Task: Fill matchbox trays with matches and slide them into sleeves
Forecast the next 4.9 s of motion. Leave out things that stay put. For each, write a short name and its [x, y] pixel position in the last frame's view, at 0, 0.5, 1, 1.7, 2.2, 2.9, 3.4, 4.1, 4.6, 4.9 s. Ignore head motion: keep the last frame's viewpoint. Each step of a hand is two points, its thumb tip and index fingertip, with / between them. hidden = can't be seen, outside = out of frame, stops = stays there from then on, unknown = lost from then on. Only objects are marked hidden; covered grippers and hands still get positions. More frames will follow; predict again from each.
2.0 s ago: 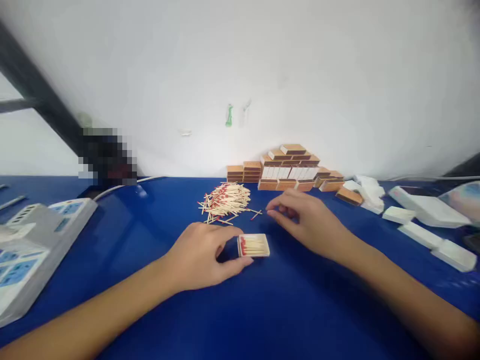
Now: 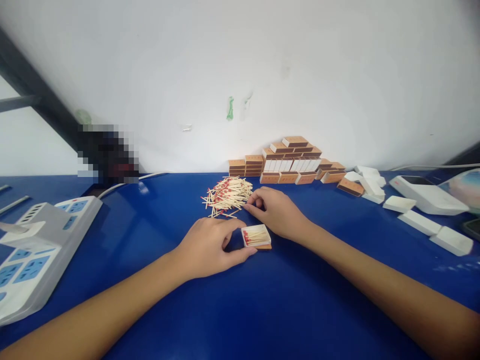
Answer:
white matchbox tray: [256, 236] [257, 236] [259, 237] [253, 228] [251, 227] [252, 227] [253, 231] [254, 232] [253, 228] [249, 219]
red-tipped match: hidden [254, 212] [262, 215] [264, 210] [258, 223] [253, 223] [252, 228] hidden hidden hidden
left hand: [253, 250]/[248, 236] [253, 251]/[250, 233] [255, 251]/[254, 231] [249, 241]/[245, 226] [248, 240]/[244, 226] [250, 240]/[245, 228] [250, 243]/[246, 229] [252, 245]/[248, 232] [250, 240]/[247, 223] [247, 235]/[245, 215]
right hand: [247, 206]/[251, 210] [262, 212]/[265, 211] [267, 212]/[270, 216] [274, 206]/[274, 212] [266, 220]/[269, 223] [256, 223]/[259, 226] [262, 227]/[265, 230] [257, 225]/[255, 232] [266, 212]/[256, 216] [269, 201]/[268, 205]

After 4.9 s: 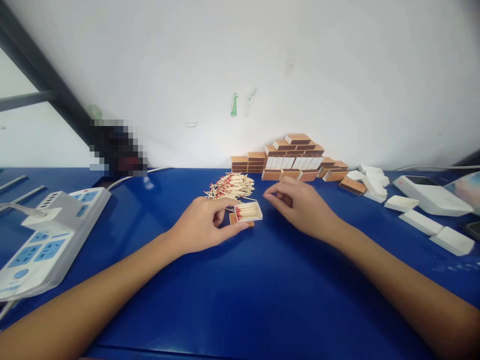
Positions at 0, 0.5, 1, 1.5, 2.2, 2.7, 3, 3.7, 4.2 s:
white matchbox tray: [248, 212] [244, 215] [249, 221] [263, 245] [252, 224] [253, 226] [252, 227] stops
red-tipped match: [250, 199] [253, 198] [248, 214] hidden hidden hidden hidden hidden hidden
small bunch of matches: hidden hidden hidden [234, 204] [252, 220] [253, 223] [251, 225] stops
left hand: [246, 227]/[245, 209] [243, 226]/[241, 212] [246, 233]/[247, 217] [259, 260]/[258, 242] [250, 235]/[247, 222] [250, 237]/[248, 223] stops
right hand: [269, 196]/[267, 200] [261, 197]/[264, 200] [257, 208]/[257, 217] [234, 206]/[243, 206] [256, 219]/[259, 223] [257, 222]/[256, 229] [252, 226]/[254, 231] [263, 219]/[268, 227] [256, 223]/[259, 230]

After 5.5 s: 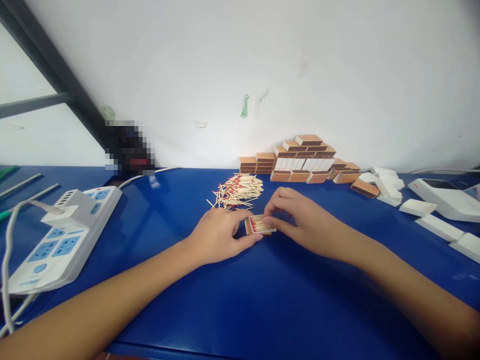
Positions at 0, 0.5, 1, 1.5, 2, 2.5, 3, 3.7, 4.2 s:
white matchbox tray: [263, 225] [265, 230] [264, 226] [271, 235] [258, 225] [258, 224] [258, 214] [258, 222] [256, 219]
left hand: [261, 236]/[257, 223] [263, 244]/[260, 229] [261, 240]/[257, 227] [266, 247]/[264, 231] [258, 240]/[261, 227] [258, 231]/[250, 221] [255, 226]/[248, 210] [257, 234]/[254, 219] [254, 232]/[249, 217]
right hand: [267, 217]/[271, 222] [252, 208]/[255, 211] [271, 212]/[274, 218] [265, 203]/[268, 207] [251, 210]/[252, 213] [260, 220]/[267, 225] [262, 226]/[265, 208] [249, 207]/[253, 206] [263, 206]/[267, 210]

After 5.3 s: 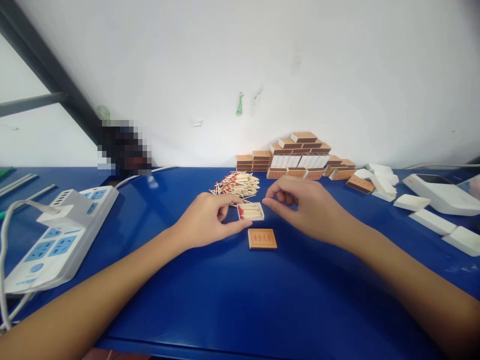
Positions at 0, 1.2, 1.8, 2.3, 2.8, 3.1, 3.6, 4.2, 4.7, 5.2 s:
white matchbox tray: [251, 212] [250, 201] [250, 199] [248, 195] [247, 195] [247, 202] hidden hidden hidden hidden
orange matchbox sleeve: [263, 239] [276, 200] [274, 198] [273, 196] [269, 195] [265, 193] [250, 215] [244, 151] stops
white matchbox tray: [384, 179] [384, 179] [384, 179] [384, 179] [384, 179] [384, 179] [384, 179] [389, 174] [392, 171] [341, 193]
left hand: [251, 224]/[246, 209] [247, 212]/[245, 200] [245, 206]/[243, 190] [243, 200]/[241, 185] [244, 199]/[243, 185] [251, 217]/[244, 191] [259, 239]/[254, 195] [241, 157]/[236, 153] [237, 164]/[233, 154] [228, 195]/[230, 190]
right hand: [269, 199]/[273, 204] [280, 211]/[280, 193] [279, 212]/[279, 193] [277, 211]/[279, 193] [273, 210]/[275, 194] [274, 197]/[263, 182] [261, 216]/[244, 195] [345, 157]/[343, 164] [378, 173]/[388, 173] unknown

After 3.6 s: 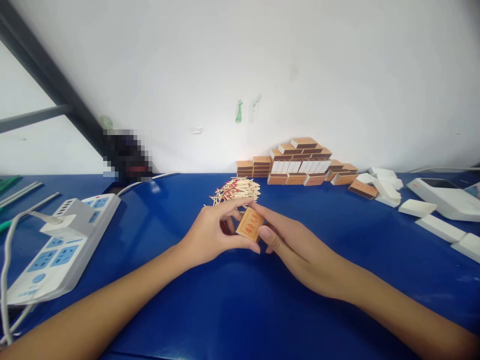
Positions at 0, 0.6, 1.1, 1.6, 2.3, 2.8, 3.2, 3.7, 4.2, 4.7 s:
orange matchbox sleeve: [251, 224] [244, 157] stops
white matchbox tray: [388, 183] [392, 179] [394, 177] [346, 198] [250, 242] [247, 242] [249, 242] [250, 235] [252, 240] [256, 250]
small bunch of matches: hidden hidden hidden hidden hidden [242, 188] [244, 188] [262, 227] [254, 239] [258, 249]
left hand: [260, 248]/[254, 203] [241, 163]/[236, 159] [237, 172]/[233, 161] [228, 203]/[231, 197] [252, 254]/[247, 238] [249, 256]/[250, 236] [247, 253]/[248, 236] [253, 245]/[246, 230] [254, 251]/[248, 235] [262, 270]/[251, 244]
right hand: [261, 226]/[244, 203] [346, 163]/[345, 169] [382, 178]/[392, 177] unknown

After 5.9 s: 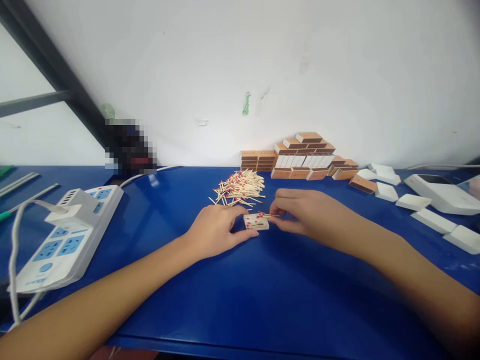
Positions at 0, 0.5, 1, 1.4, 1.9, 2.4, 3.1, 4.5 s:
white matchbox tray: [257, 222] [259, 226] [261, 231] [261, 231] [255, 230] [255, 230] [254, 230] [259, 229]
small bunch of matches: [265, 215] [263, 222] [259, 224] [259, 224] [256, 230] stops
left hand: [259, 234]/[249, 219] [263, 237]/[253, 218] [259, 229]/[263, 226] [259, 231]/[260, 230] [260, 240]/[255, 227] [261, 240]/[253, 228] [260, 239]/[253, 227] [259, 238]/[254, 223]
right hand: [273, 219]/[276, 223] [267, 224]/[271, 226] [265, 229]/[267, 227] [267, 227]/[266, 231] [263, 227]/[263, 231] [263, 228]/[269, 234] [263, 224]/[264, 232] [272, 203]/[272, 206]

